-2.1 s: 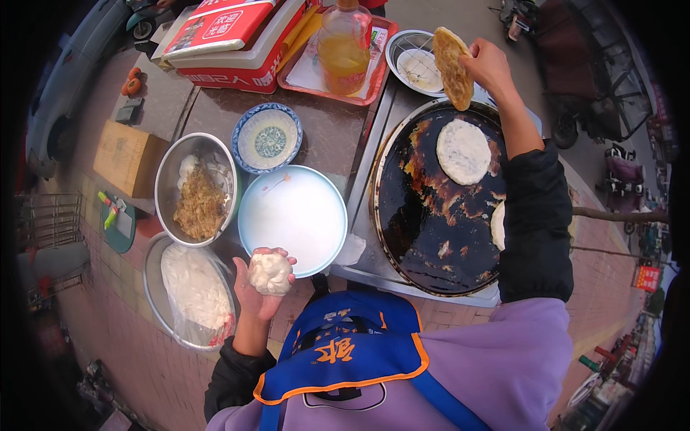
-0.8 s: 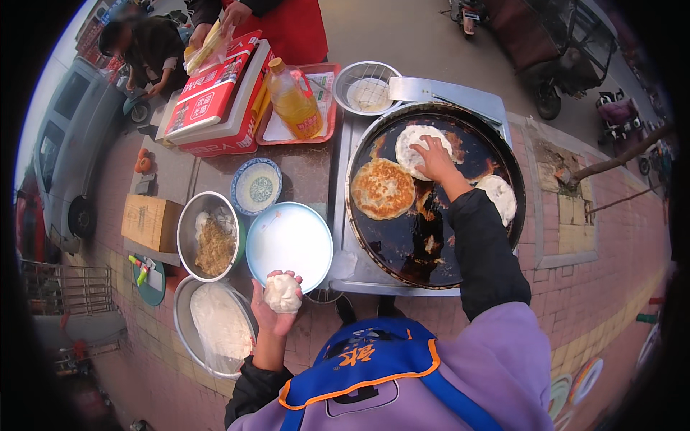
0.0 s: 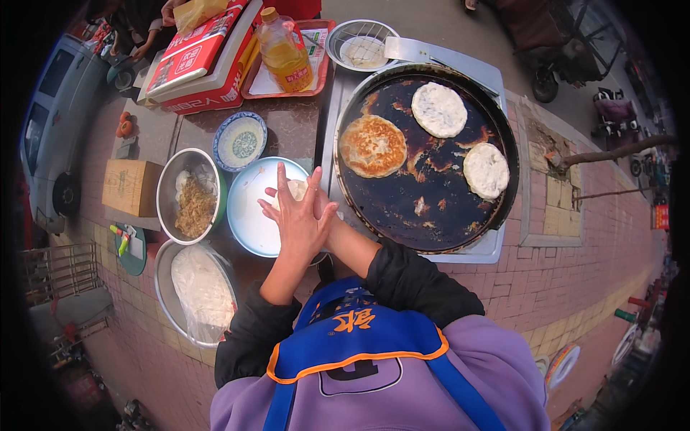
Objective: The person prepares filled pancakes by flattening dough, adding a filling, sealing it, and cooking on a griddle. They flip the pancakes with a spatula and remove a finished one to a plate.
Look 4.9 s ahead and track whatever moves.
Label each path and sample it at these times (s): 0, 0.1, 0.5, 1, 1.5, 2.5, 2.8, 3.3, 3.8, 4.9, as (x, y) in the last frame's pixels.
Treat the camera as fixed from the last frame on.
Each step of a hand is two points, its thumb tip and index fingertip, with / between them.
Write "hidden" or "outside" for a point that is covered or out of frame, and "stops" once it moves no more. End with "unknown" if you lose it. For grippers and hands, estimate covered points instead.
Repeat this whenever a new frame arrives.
filled dough ball: (296, 193) (285, 192) (250, 212) (309, 206) (318, 195) (282, 206) (281, 206) (287, 199) (289, 194) (289, 193)
metal spatula: (420, 52) (420, 52) (420, 52) (420, 52) (420, 52) (425, 59) (426, 52) (508, 128) (462, 230) (477, 208)
left hand: (329, 203)/(313, 174) (324, 211)/(293, 172) (226, 202)/(242, 190) (273, 230)/(250, 212) (295, 201)/(286, 173) (285, 235)/(305, 189) (284, 234)/(304, 188) (288, 227)/(306, 178) (288, 222)/(305, 173) (286, 221)/(305, 170)
right hand: (310, 173)/(281, 181) (301, 169)/(273, 177) (250, 201)/(239, 183) (317, 188)/(295, 187) (328, 174)/(306, 177) (441, 70)/(440, 66) (442, 59)/(446, 59) (502, 155)/(505, 166) (463, 226)/(458, 236) (485, 212)/(485, 223)

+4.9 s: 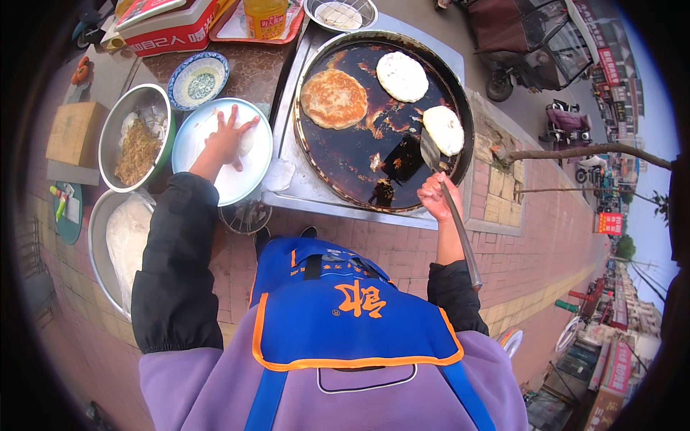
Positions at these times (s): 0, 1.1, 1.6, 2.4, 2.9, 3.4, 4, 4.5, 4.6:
golden-brown pancake: (333, 99) (334, 98) (346, 79) stops
pancake with one white and one golden side: (444, 129) (446, 130) (446, 130) (449, 130) (448, 128) (449, 126) (466, 110) (479, 132) (453, 128)
metal spatula: (437, 165) (357, 147) (410, 139) (433, 164) (456, 156) (433, 157) (444, 134) (461, 160) (456, 170)
right hand: (443, 172)/(443, 181) (356, 150)/(357, 164) (405, 143)/(403, 157) (428, 168)/(424, 178) (468, 163)/(469, 169) (431, 161)/(427, 169) (436, 132)/(426, 139) (445, 161)/(439, 172) (445, 171)/(444, 182)

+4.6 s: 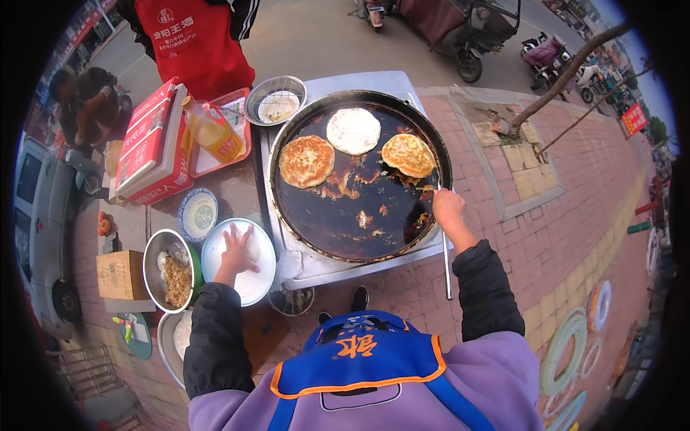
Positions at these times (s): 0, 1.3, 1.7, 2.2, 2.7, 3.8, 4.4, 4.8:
pancake with one white and one golden side: (408, 155) (300, 236) (300, 236) (300, 236) (300, 236) (306, 245) (346, 218) (359, 203)
metal spatula: (438, 187) (370, 241) (360, 236) (352, 231) (367, 253) (357, 236) (405, 223) (403, 214)
right hand: (435, 190)/(441, 200) (378, 244)/(379, 260) (367, 241)/(370, 256) (360, 235)/(363, 251) (371, 254)/(376, 270) (367, 253)/(380, 252) (420, 253)/(433, 253) (407, 237)/(419, 240)

